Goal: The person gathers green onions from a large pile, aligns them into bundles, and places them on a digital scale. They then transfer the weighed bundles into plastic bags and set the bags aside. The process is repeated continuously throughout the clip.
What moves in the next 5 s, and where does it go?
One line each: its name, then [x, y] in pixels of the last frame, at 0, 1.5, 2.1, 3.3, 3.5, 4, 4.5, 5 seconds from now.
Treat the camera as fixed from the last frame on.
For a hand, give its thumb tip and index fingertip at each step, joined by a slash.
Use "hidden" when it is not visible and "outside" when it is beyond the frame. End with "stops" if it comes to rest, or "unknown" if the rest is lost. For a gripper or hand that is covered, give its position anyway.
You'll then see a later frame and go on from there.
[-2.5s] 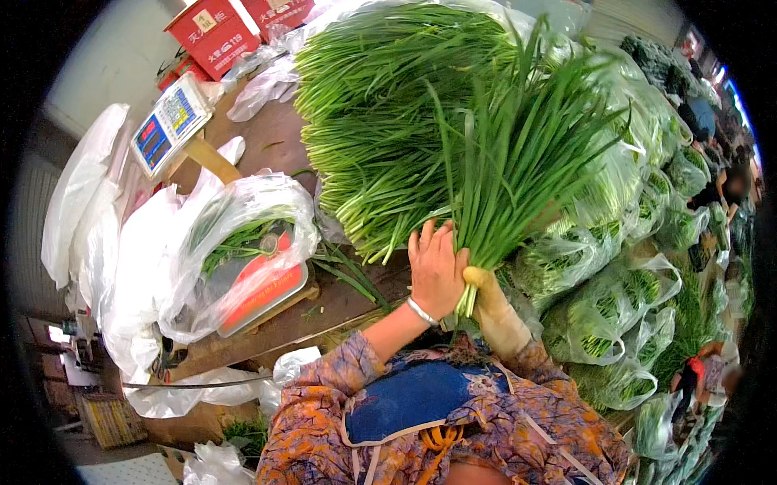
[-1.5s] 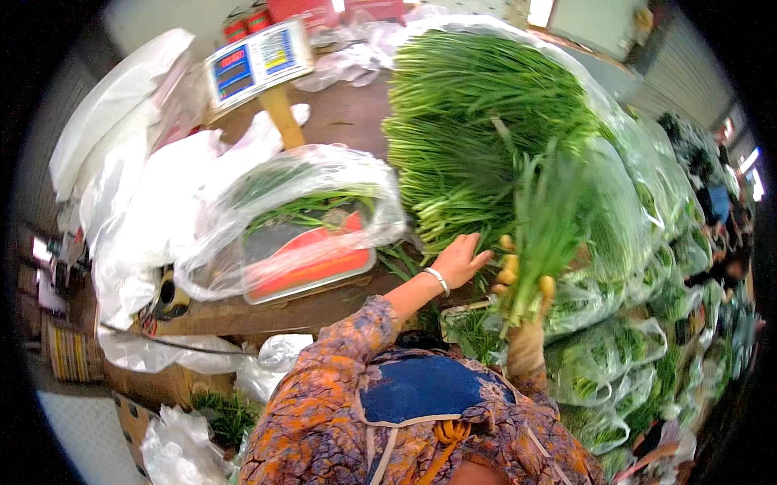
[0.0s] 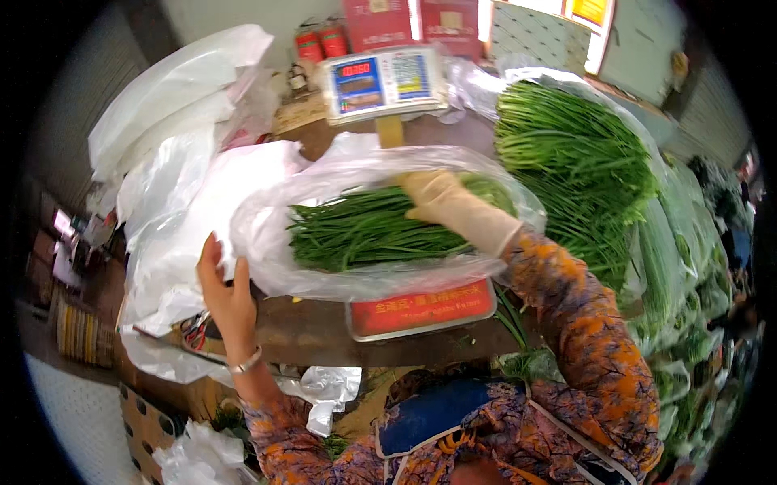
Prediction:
bunch of green onions: [382, 226] [440, 217] stops
bunch of green onions: hidden [600, 304] [594, 296] [574, 277] [582, 272] [576, 270] [582, 266] [588, 270]
clear plastic bag: [376, 224] [433, 224] stops
left hand: [234, 261]/[214, 238] [557, 300]/[537, 301] [583, 315]/[564, 315] [546, 311]/[542, 297] [555, 315]/[556, 293] [553, 320]/[557, 301] [556, 322]/[559, 305] [579, 316]/[586, 299]
right hand: [411, 215]/[408, 184] [602, 333]/[574, 323] [576, 336]/[558, 327] [588, 305]/[591, 313] [571, 286]/[574, 295] [629, 293]/[627, 300] [573, 301]/[573, 305] [573, 331]/[583, 313]

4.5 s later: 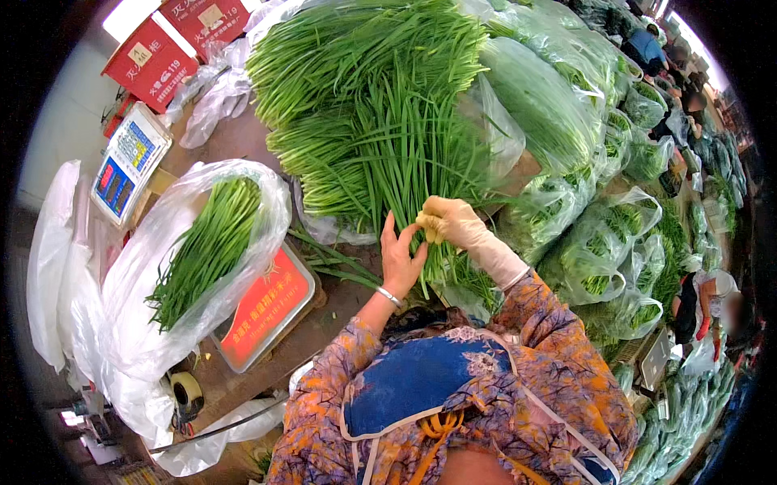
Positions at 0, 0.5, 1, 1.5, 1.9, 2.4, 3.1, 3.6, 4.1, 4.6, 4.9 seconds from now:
bunch of green onions: [415, 170] [421, 172] [420, 178] [419, 184] [422, 187] [419, 183] [421, 182] [413, 182] [459, 195] [454, 193] [511, 156]
left hand: [423, 244]/[414, 225] [435, 230]/[434, 207] [413, 231]/[405, 228] [423, 244]/[408, 254] [412, 238]/[410, 243] [408, 239]/[411, 241] [425, 241]/[400, 208] [415, 227]/[385, 222] [470, 264]/[446, 224] [443, 217]/[422, 227] [482, 215]/[442, 170]
right hand: [419, 217]/[427, 219] [440, 249]/[450, 218] [429, 237]/[440, 237] [430, 237]/[432, 240] [437, 217]/[439, 226] [423, 235]/[426, 235] [500, 213]/[500, 219] [471, 242]/[476, 224] [468, 235]/[442, 229] [457, 238]/[433, 243] [480, 240]/[450, 213]

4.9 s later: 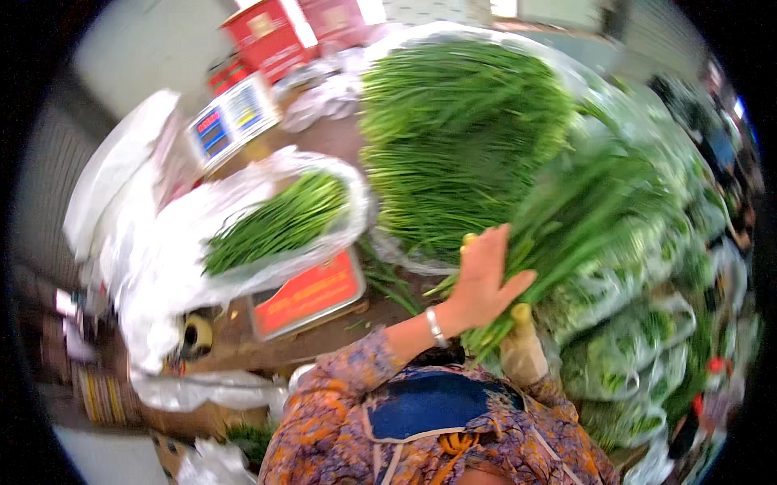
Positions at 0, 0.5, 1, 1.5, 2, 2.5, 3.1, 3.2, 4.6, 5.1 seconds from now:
bunch of green onions: [565, 230] [331, 87] [262, 242] [282, 246] stops
bunch of green onions: hidden hidden hidden [427, 220] [466, 219] [485, 226] [479, 239] [478, 236] [461, 240] [452, 231]
clear plastic bag: [267, 230] [267, 230] [256, 240] [268, 253] stops
left hand: [525, 275]/[503, 227] [254, 216]/[245, 197] [137, 280]/[138, 280] [167, 337]/[158, 321] [294, 332]/[292, 324] [389, 292]/[392, 273] [441, 231]/[422, 230] [439, 233]/[420, 229] [451, 289]/[441, 277] [489, 279]/[493, 263]
right hand: [517, 296]/[499, 267] [311, 187]/[310, 135] [324, 229]/[313, 216] [418, 141]/[416, 121] [392, 218]/[391, 207] [424, 295]/[405, 255] [522, 291]/[517, 305] [518, 295]/[511, 308] [538, 252]/[540, 238] [504, 257]/[502, 265]

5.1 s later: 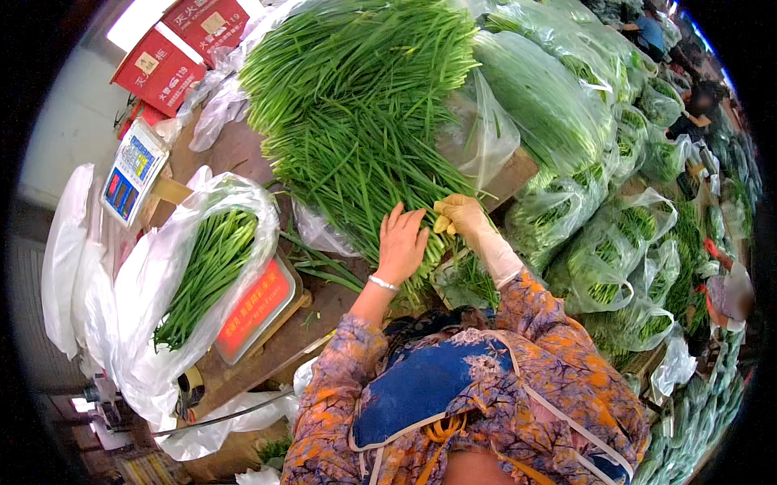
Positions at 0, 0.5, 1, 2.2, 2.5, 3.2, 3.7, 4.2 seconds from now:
bunch of green onions: [370, 194] [380, 193] [387, 193] [375, 206] [387, 201] [346, 225] [339, 229] [340, 239]
left hand: [425, 231]/[425, 212] [420, 236]/[424, 218] [407, 251]/[407, 230] [378, 268]/[370, 262] [394, 247]/[375, 244] [349, 249]/[370, 244] [344, 257]/[361, 248] [340, 262]/[356, 250]
right hand: [436, 202]/[438, 211] [465, 183]/[452, 186] [497, 233]/[493, 194] [472, 207]/[463, 201] [479, 212]/[479, 172] [360, 280]/[361, 230] [373, 271]/[386, 226] [371, 245]/[388, 213]

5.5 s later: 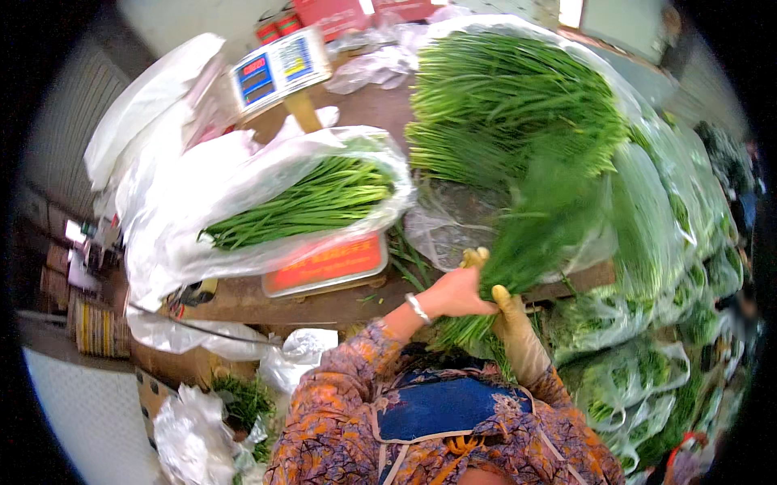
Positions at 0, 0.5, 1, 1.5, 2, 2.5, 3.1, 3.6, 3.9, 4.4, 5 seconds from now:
bunch of green onions: [528, 242] [488, 120] [284, 192] [310, 183] stops
bunch of green onions: hidden hidden hidden [444, 152] [487, 171] [487, 165] [487, 181] [534, 218] [544, 214] [551, 235] [555, 240]
clear plastic bag: [294, 209] [294, 209] [286, 190] [272, 201] [298, 187] stops
left hand: [494, 306]/[481, 270] [339, 237]/[312, 202] [170, 210]/[169, 196] [167, 245]/[154, 225] [159, 287]/[158, 282] [173, 283]/[171, 278] [178, 280]/[177, 274] [279, 270]/[276, 252] [464, 245]/[455, 229] [514, 278]/[500, 250] [511, 267]/[520, 252]
right hand: [497, 288]/[491, 257] [446, 176]/[428, 125] [327, 186]/[320, 156] [298, 191]/[289, 156] [438, 149]/[444, 128] [418, 131]/[426, 117] [405, 159]/[425, 148] [461, 283]/[476, 270] [504, 275]/[511, 248] [526, 288]/[533, 275] [553, 297]/[546, 296]

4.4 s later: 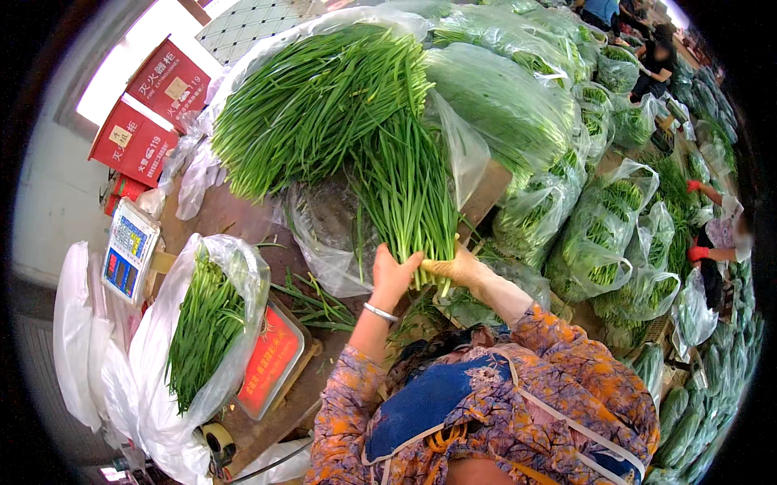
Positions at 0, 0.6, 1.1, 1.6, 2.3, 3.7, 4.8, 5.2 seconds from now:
bunch of green onions: [409, 200] [413, 204] [421, 202] [419, 198] [428, 198] [566, 139] [414, 197] [415, 212]
left hand: [416, 256]/[389, 242] [399, 254]/[394, 238] [390, 277]/[388, 276] [461, 330]/[462, 315] [411, 266]/[412, 244] [390, 215]/[409, 227] [435, 262]/[451, 260] [445, 296]/[444, 284]
right hand: [425, 261]/[429, 241] [462, 243]/[458, 245] [449, 247]/[446, 240] [442, 249]/[438, 240] [469, 232]/[467, 230] [555, 203]/[548, 193] [473, 257]/[472, 248] [449, 288]/[442, 243]

